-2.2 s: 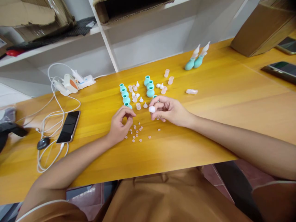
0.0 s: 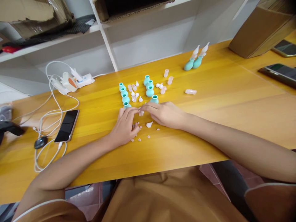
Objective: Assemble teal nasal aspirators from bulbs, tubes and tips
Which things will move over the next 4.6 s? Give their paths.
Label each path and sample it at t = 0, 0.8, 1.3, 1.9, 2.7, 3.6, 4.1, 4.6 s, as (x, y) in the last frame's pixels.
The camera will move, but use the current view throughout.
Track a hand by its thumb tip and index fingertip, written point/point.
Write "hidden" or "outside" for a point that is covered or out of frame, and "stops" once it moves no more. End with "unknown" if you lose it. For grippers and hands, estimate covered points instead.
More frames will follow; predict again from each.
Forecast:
clear plastic tube: (141, 112) (144, 117) (144, 120) (145, 120) (145, 121) (146, 123) (148, 116) (150, 114)
left hand: (135, 123)/(141, 114) (138, 123)/(139, 124) (140, 124)/(143, 124) (141, 122)/(143, 121) (142, 125)/(142, 122) (144, 129)/(143, 126) (140, 125)/(141, 122) (145, 131)/(150, 128)
right hand: (153, 112)/(141, 110) (149, 117)/(145, 115) (144, 125)/(144, 121) (144, 123)/(143, 120) (146, 125)/(145, 122) (146, 129)/(144, 124) (148, 121)/(148, 116) (149, 117)/(150, 114)

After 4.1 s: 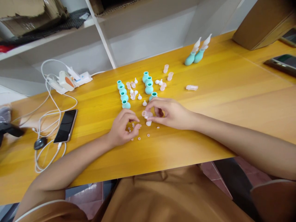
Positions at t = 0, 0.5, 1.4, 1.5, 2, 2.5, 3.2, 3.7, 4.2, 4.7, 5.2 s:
white nozzle tip: (148, 123) (148, 122) (138, 116) (139, 116) (140, 118) (141, 121) (141, 124) (139, 121) (135, 116) (136, 117) (134, 118)
clear plastic tube: (147, 114) (149, 112) (146, 115) (146, 116) (147, 118) (147, 121) (147, 125) (146, 122) (143, 117) stops
teal bulb: (154, 96) (154, 96) (154, 96) (154, 96) (154, 96) (154, 96) (154, 96) (154, 96) (154, 96) (153, 98) (154, 107)
left hand: (139, 124)/(139, 121) (145, 130)/(150, 126) (140, 121)/(137, 117) (140, 121)/(137, 117) (141, 122)/(137, 119) (141, 126)/(138, 126) (142, 130)/(137, 130) (143, 127)/(139, 121) (139, 121)/(135, 118) (139, 122)/(134, 117) (138, 122)/(133, 116)
right hand: (148, 119)/(147, 114) (148, 116)/(149, 112) (148, 121)/(143, 116) (149, 121)/(143, 117) (149, 122)/(146, 117) (150, 124)/(145, 119) (149, 132)/(147, 124) (149, 130)/(146, 121) (163, 97)/(156, 92) (151, 104)/(152, 97) (149, 113)/(150, 104)

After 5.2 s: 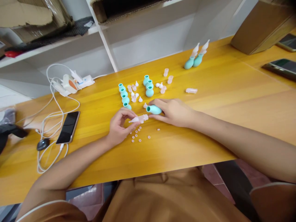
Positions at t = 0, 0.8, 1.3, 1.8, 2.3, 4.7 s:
white nozzle tip: (135, 120) (138, 123) (138, 125) (141, 127) (142, 129) hidden
clear plastic tube: (143, 118) (146, 121) (146, 122) (147, 124) (148, 128) hidden
teal bulb: (154, 110) (156, 119) (155, 120) (155, 122) (157, 125) hidden
left hand: (139, 124)/(134, 118) (142, 127)/(140, 121) (143, 129)/(138, 126) (145, 131)/(142, 128) (146, 135)/(142, 130) (139, 130)/(143, 131)
right hand: (150, 116)/(150, 106) (153, 120)/(152, 115) (153, 121)/(156, 116) (164, 115)/(163, 120) (154, 122)/(156, 121) unknown

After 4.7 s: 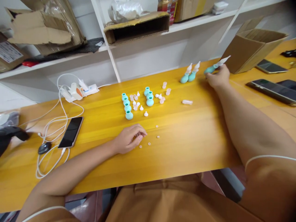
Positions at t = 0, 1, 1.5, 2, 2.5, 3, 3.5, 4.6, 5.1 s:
white nozzle tip: (146, 114) (146, 114) (146, 114) (146, 114) (146, 118) (146, 122) (146, 128) (148, 133) (149, 134)
left hand: (141, 136)/(145, 137) (142, 136)/(147, 138) (143, 137)/(147, 139) (142, 133)/(145, 135) (139, 135)/(142, 133) (139, 132)/(142, 129) (141, 129)/(139, 126) (148, 137)/(144, 133) (148, 137)/(145, 134)

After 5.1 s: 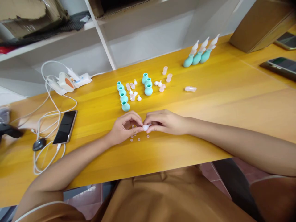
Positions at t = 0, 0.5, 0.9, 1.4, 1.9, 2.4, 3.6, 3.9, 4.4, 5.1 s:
white nozzle tip: (146, 128) (146, 115) (148, 117) stops
clear plastic tube: (162, 88) (162, 88) (162, 88) (162, 88) (164, 90) (164, 99) (150, 121) (147, 126) stops
small clear ring: (148, 136) (148, 136) (148, 136) (148, 136) (148, 136) (148, 136) (141, 127) (142, 128) hidden hidden
left hand: (144, 130)/(142, 127) (123, 112)/(121, 109) (121, 110)/(117, 102) (130, 120)/(132, 126) (136, 125)/(139, 130) (147, 142)/(150, 136) (143, 129)/(138, 126) (144, 132)/(141, 129) stops
right hand: (147, 134)/(144, 130) (145, 118)/(146, 116) (148, 110)/(151, 111) (170, 85)/(163, 82) (165, 91)/(162, 88) (160, 103)/(164, 100) (149, 128)/(152, 126) (146, 134)/(149, 131) stops

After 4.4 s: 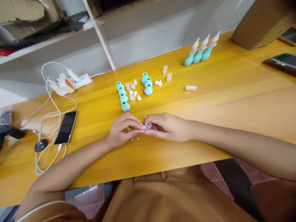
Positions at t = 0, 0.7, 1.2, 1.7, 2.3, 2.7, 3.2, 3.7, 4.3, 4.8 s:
clear plastic tube: (148, 126) (147, 127) (149, 120) (149, 122) (149, 124) (147, 128) (146, 128) (142, 124) (139, 121) (140, 121)
left hand: (144, 133)/(142, 130) (145, 133)/(142, 128) (141, 127)/(147, 120) (142, 128)/(145, 121) (143, 128)/(146, 123) (147, 137)/(145, 127) (144, 136)/(144, 126) (142, 126)/(144, 123) (139, 123)/(141, 119) (140, 123)/(142, 120)
right hand: (146, 134)/(148, 131) (147, 135)/(149, 132) (146, 127)/(149, 126) (146, 127)/(148, 127) (146, 129)/(148, 128) (145, 135)/(150, 133) (145, 135)/(149, 132) (158, 104)/(160, 109) (152, 120)/(150, 118) (150, 123)/(151, 119)

